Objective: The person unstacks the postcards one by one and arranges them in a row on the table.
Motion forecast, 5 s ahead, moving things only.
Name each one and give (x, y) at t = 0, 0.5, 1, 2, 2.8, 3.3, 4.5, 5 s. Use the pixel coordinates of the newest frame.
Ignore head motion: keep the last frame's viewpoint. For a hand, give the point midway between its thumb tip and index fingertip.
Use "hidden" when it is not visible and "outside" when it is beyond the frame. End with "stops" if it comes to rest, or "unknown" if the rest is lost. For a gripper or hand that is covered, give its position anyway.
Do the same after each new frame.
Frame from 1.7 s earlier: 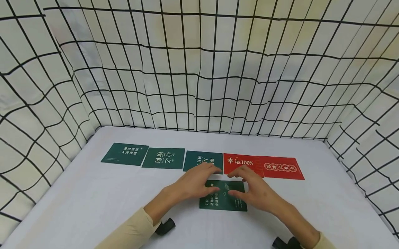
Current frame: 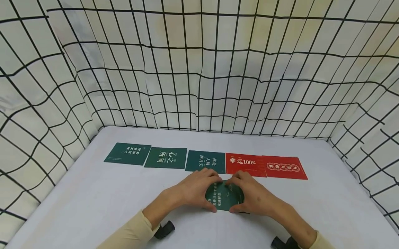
dark green postcard with small white text: (225, 196) (225, 196) (227, 188) (233, 171) (241, 160) (247, 156) (266, 150) (270, 152)
left hand: (212, 195) (214, 194) (215, 187) (218, 174) (226, 165) (232, 160) (241, 155) (244, 156)
right hand: (219, 197) (219, 197) (221, 188) (241, 163) (249, 159) (255, 154) (276, 148) (279, 149)

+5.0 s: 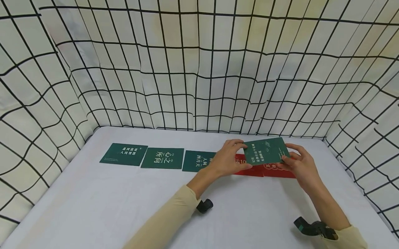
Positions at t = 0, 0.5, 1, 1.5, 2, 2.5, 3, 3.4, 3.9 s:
dark green postcard with small white text: (266, 151) (271, 151) (277, 151) (282, 151) (293, 151) (304, 151) (314, 153) (318, 158) (322, 163)
left hand: (241, 156) (246, 154) (251, 156) (253, 155) (251, 154) (249, 155) (248, 156) stops
right hand: (276, 148) (279, 148) (285, 149) (291, 149) (302, 150) (314, 152) (324, 155) (331, 160) (335, 165)

